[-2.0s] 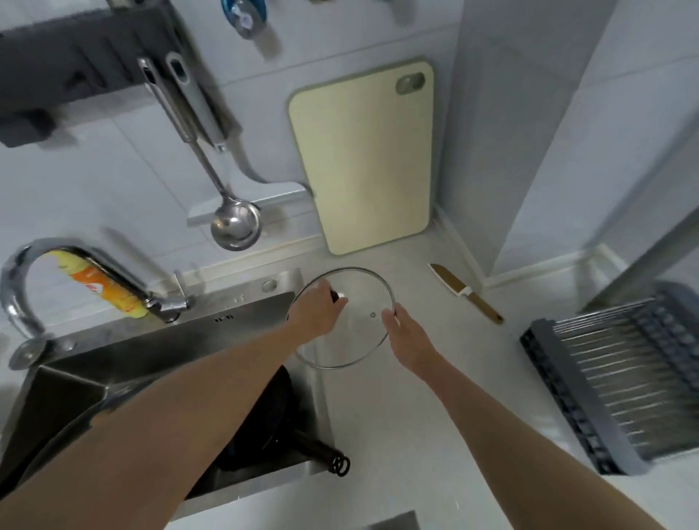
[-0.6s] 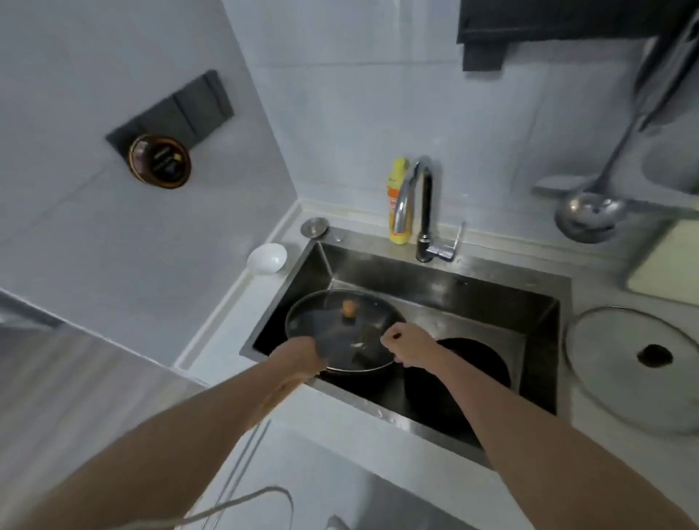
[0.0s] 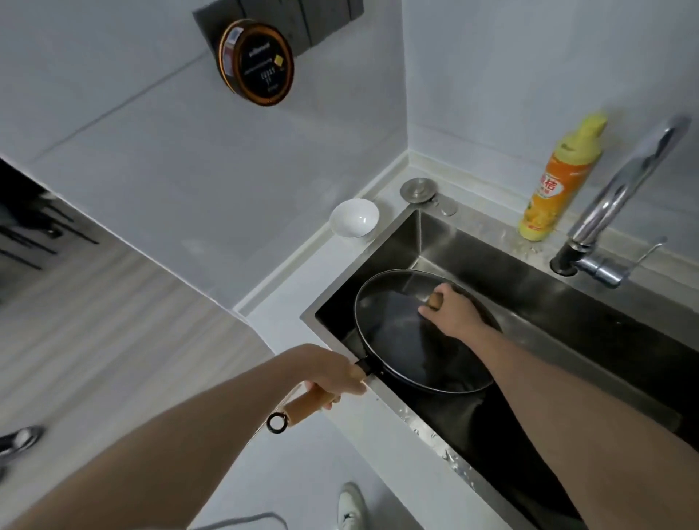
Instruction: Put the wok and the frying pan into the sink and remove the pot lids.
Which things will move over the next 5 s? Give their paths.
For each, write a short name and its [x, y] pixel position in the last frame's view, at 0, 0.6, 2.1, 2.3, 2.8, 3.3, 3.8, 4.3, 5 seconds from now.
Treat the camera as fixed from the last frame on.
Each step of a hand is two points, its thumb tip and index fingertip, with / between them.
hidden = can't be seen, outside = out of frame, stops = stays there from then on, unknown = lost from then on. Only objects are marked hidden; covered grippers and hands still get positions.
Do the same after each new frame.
large glass lid with wooden knob: [424, 330] [462, 337] outside outside outside outside outside outside outside
black wok with wooden handle: [421, 344] [436, 344] [435, 331] [435, 331] [435, 331] [435, 331] [435, 331] [435, 331] [424, 334]
left hand: [362, 387]/[342, 389] [371, 379]/[354, 374] outside outside outside outside outside outside [408, 389]/[394, 377]
right hand: [418, 309]/[434, 296] [458, 302]/[481, 308] outside outside outside outside outside outside [618, 378]/[631, 412]

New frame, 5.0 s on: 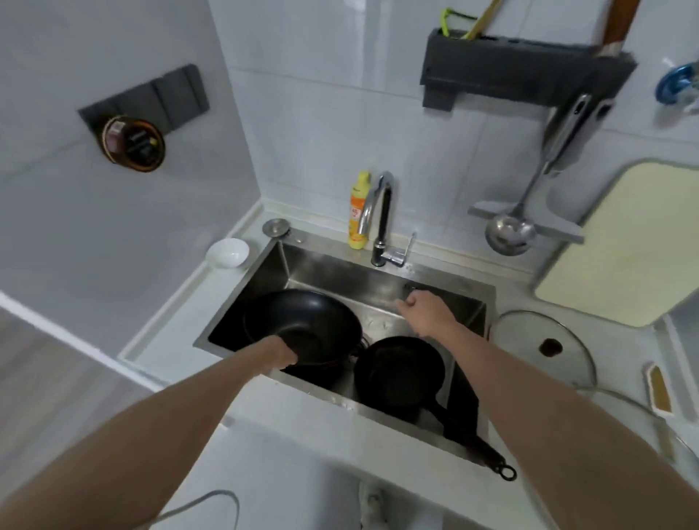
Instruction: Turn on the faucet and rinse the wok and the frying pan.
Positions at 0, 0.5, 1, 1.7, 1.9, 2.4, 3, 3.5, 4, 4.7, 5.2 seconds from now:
black wok with wooden handle: [303, 328] [314, 324] [323, 308] [323, 307] [323, 308] [311, 314] [311, 310] [319, 316] [337, 314] [345, 303] [334, 323]
left hand: [295, 355]/[285, 354] [295, 371]/[291, 373] [328, 328]/[330, 331] [325, 332]/[324, 333] [328, 335]/[328, 336] [318, 359]/[322, 360] [300, 357]/[306, 359] [300, 362]/[306, 363] [291, 372]/[290, 381] [284, 437]/[282, 440] [285, 433]/[297, 429]
right hand: [398, 301]/[406, 315] [392, 260]/[405, 266] [410, 241]/[412, 249] [403, 251]/[407, 266] [382, 292]/[385, 297] [308, 336]/[307, 354] [278, 331]/[281, 343] [285, 339]/[279, 351] [277, 355]/[277, 363] [276, 387]/[279, 396] [268, 389]/[272, 402]

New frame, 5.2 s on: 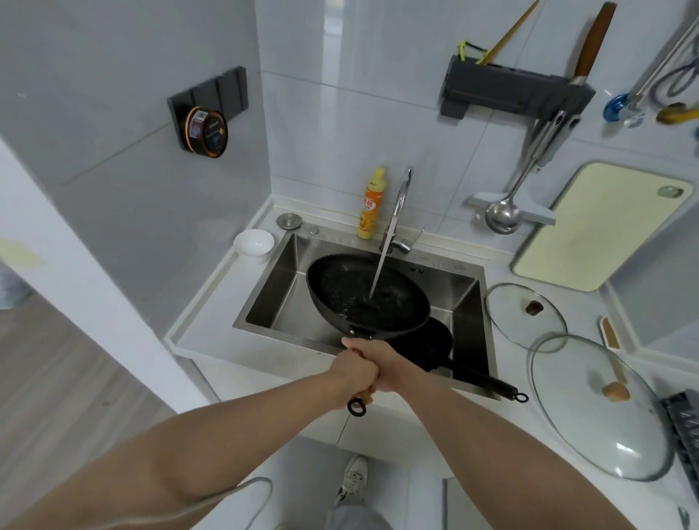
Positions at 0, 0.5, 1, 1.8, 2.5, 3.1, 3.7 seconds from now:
black wok with wooden handle: [368, 295] [388, 273] [365, 293] [368, 291] [372, 277] [367, 283] [361, 268]
left hand: [366, 372]/[369, 371] [371, 366]/[371, 370] [364, 363]/[370, 369] [365, 362]/[367, 362] [357, 363]/[355, 366] [370, 339]/[365, 335] [357, 320]/[351, 319]
right hand: [340, 342]/[340, 355] [349, 335]/[357, 342] [337, 336]/[339, 348] [339, 337]/[343, 342] [333, 335]/[341, 341] [347, 324]/[355, 328] [340, 308]/[344, 312]

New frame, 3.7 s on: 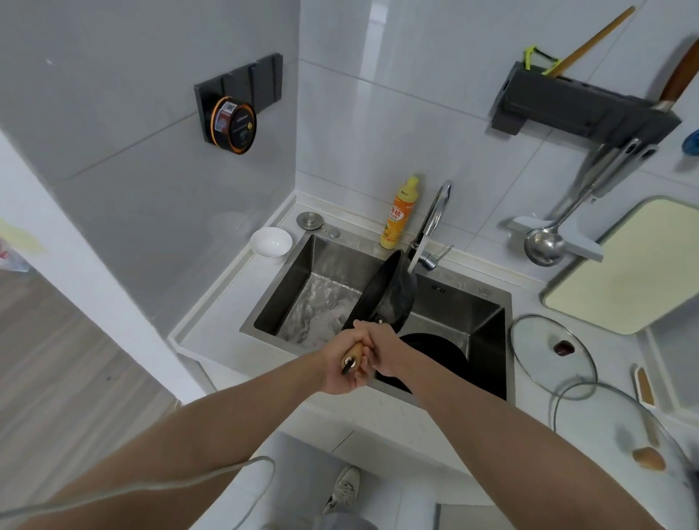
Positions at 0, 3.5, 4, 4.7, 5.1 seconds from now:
black wok with wooden handle: [384, 293] [406, 290] [408, 293] [401, 300] [395, 305]
left hand: [374, 351]/[368, 352] [413, 344]/[411, 347] [400, 378]/[397, 380] [403, 393]/[400, 385] [376, 400]/[375, 393]
right hand: [356, 331]/[360, 337] [395, 332]/[388, 338] [376, 348]/[382, 358] [370, 352]/[363, 360] [353, 356]/[357, 365]

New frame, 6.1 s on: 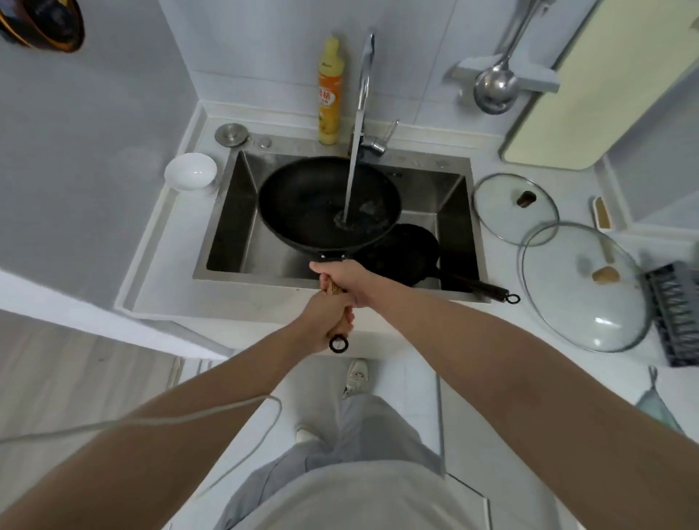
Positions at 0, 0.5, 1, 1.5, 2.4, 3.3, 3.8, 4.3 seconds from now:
black wok with wooden handle: [330, 205] [339, 182] [334, 205] [336, 182] [344, 209] [340, 228] [336, 198] [291, 191]
left hand: [355, 307]/[350, 304] [362, 315]/[363, 316] [362, 299]/[360, 296] [366, 313]/[364, 312] [378, 319]/[377, 316] [365, 300]/[359, 295] [368, 313]/[364, 311] [314, 270]/[301, 263]
right hand: [312, 267]/[326, 283] [318, 275]/[335, 287] [321, 266]/[333, 276] [321, 275]/[337, 284] [339, 284]/[347, 292] [328, 275]/[335, 285] [321, 280]/[339, 292] [283, 258]/[297, 265]

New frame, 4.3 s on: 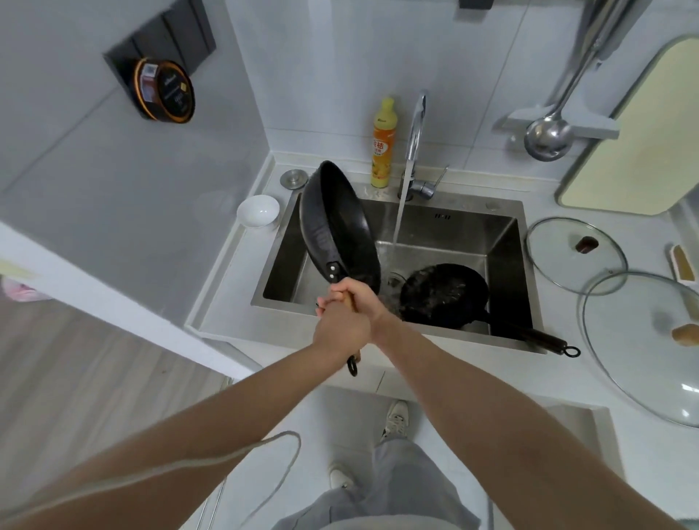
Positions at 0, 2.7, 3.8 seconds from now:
black wok with wooden handle: [341, 232] outside outside
left hand: [357, 305]/[346, 298] outside outside
right hand: [329, 292]/[342, 300] outside outside

